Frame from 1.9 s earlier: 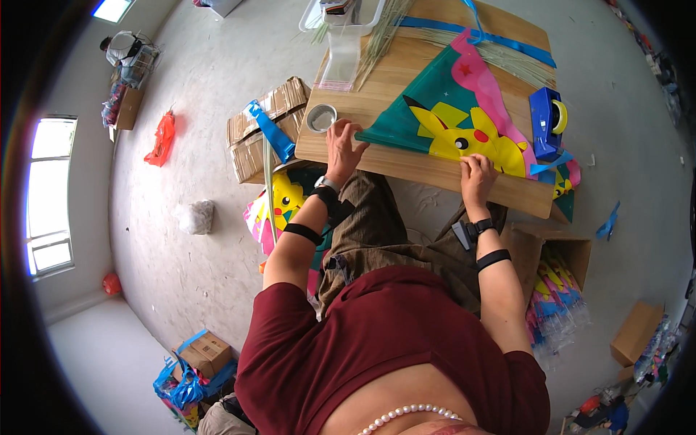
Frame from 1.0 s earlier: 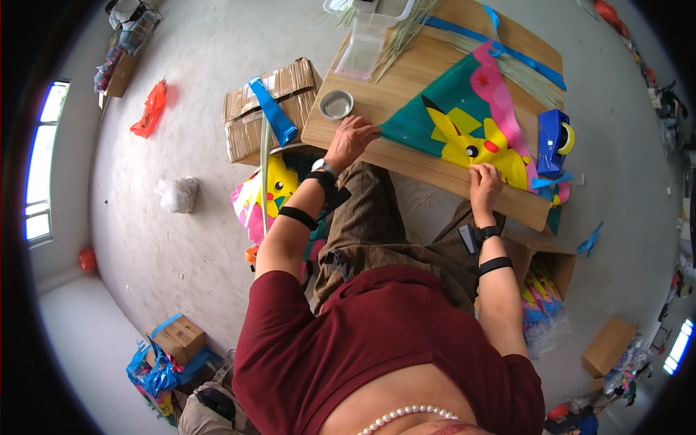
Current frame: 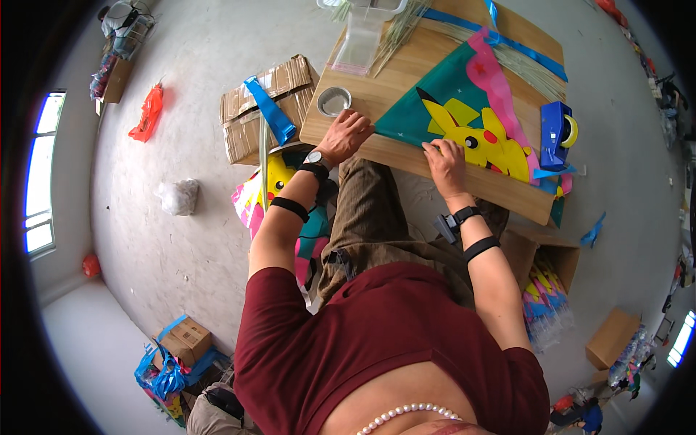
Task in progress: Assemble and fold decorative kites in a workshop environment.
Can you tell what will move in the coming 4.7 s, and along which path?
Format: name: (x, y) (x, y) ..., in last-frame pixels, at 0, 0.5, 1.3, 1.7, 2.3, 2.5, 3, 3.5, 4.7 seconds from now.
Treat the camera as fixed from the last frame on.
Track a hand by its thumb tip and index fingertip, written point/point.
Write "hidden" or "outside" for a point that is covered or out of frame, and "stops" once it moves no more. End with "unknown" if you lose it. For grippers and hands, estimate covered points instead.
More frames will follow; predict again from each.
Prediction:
left hand: (365, 135)/(373, 128) (365, 135)/(375, 127) (362, 149)/(373, 133) (358, 155)/(367, 132) (391, 167)/(397, 145) (389, 168)/(395, 144) unknown
right hand: (428, 153)/(426, 143) (424, 152)/(421, 146) (422, 162)/(418, 148) (414, 166)/(417, 148) (415, 165)/(417, 147) (415, 164)/(417, 147) (426, 177)/(445, 155) (460, 184)/(482, 169) (460, 185)/(477, 168)

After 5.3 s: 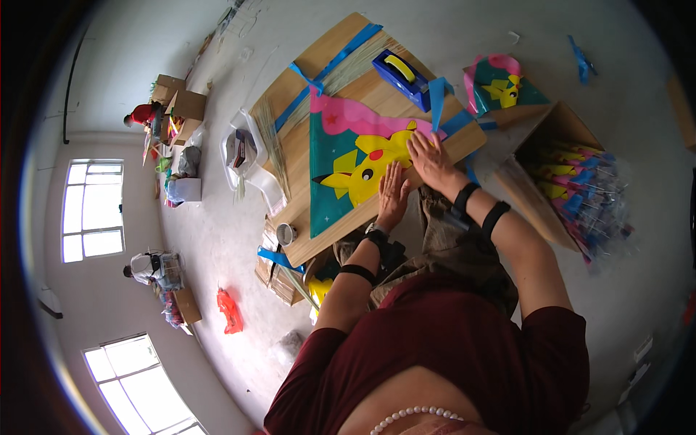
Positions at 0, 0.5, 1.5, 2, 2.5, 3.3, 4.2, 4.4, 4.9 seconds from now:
left hand: (408, 182)/(398, 163) (412, 184)/(401, 165) (437, 173)/(425, 151) unknown
right hand: (414, 159)/(411, 140) (485, 116)/(486, 116) (439, 171)/(431, 151) (487, 122)/(485, 128) (488, 94)/(473, 93) (517, 83)/(507, 81) (508, 45)/(491, 44) (436, 58)/(420, 61) (351, 166)/(355, 170)

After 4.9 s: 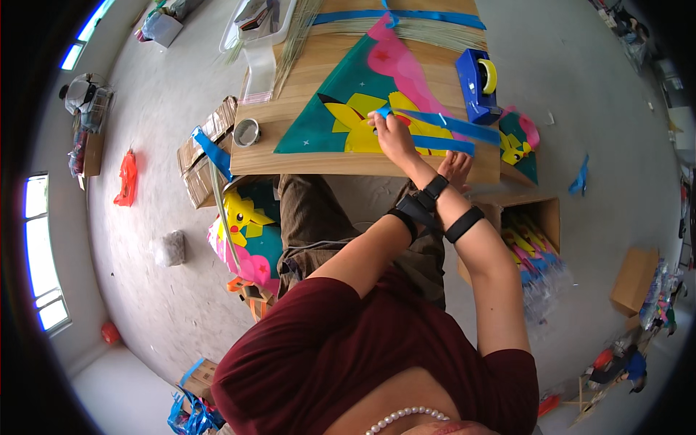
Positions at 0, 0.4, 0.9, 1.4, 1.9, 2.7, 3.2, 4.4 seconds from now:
left hand: (464, 190)/(466, 156) (465, 181)/(466, 153) (466, 188)/(467, 156) (468, 191)/(471, 156) (466, 191)/(472, 157) (394, 217)/(402, 212) (360, 144)/(350, 136) (356, 146)/(349, 137)
right hand: (376, 113)/(372, 118) (362, 126)/(363, 127) (357, 135)/(353, 123) (357, 134)/(353, 120) (356, 137)/(351, 122) (355, 140)/(349, 123) (352, 139)/(352, 122) (425, 122)/(420, 112)

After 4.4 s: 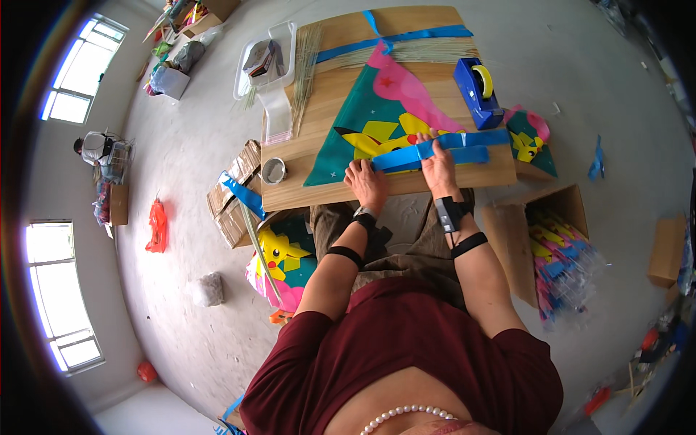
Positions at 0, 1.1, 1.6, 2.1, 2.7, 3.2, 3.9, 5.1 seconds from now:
left hand: (378, 171)/(370, 163) (375, 171)/(369, 165) (370, 172)/(363, 166) (447, 170)/(447, 140) (453, 156)/(463, 126) (381, 163)/(394, 145) (384, 177)/(397, 167) (400, 190)/(395, 166)
right hand: (437, 137)/(430, 128) (485, 145)/(487, 134) (450, 158)/(458, 138) (442, 164)/(452, 140) (439, 164)/(450, 141) (440, 166)/(450, 138) (444, 166)/(454, 137) (468, 164)/(465, 146)

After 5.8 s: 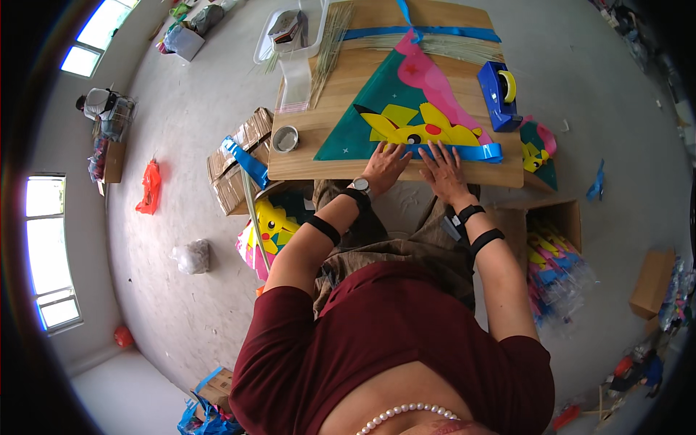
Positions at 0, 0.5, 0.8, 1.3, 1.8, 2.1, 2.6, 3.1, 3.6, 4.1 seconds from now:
left hand: (399, 167)/(411, 151) (398, 164)/(406, 148) (397, 165)/(402, 150) (389, 171)/(395, 161) (389, 148)/(390, 146) (385, 152)/(390, 146) stops
right hand: (422, 171)/(419, 148) (422, 168)/(421, 148) (430, 161)/(426, 146) (478, 158)/(475, 156) (474, 141)/(477, 141) (475, 139)/(478, 140) (476, 138)/(479, 140) (475, 135)/(477, 135) stops

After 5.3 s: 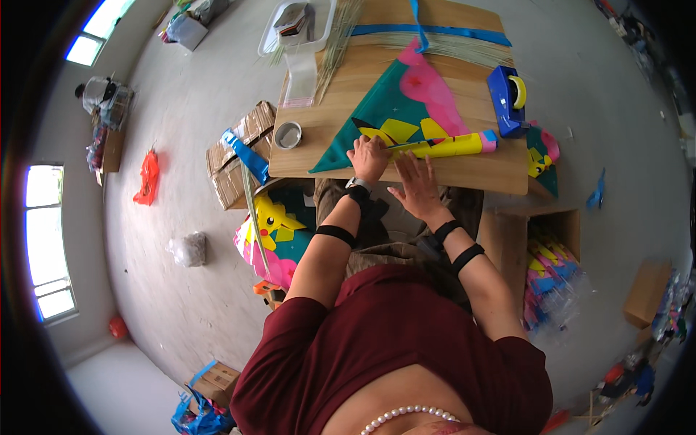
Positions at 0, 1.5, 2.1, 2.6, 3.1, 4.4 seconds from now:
left hand: (389, 154)/(382, 148) (406, 183)/(404, 157) (346, 195)/(337, 167) (347, 141)/(339, 124) (366, 122)/(357, 114) (337, 155)/(329, 141)
right hand: (391, 189)/(398, 159) (412, 167)/(411, 143) (412, 169)/(412, 145) (408, 171)/(409, 147) stops

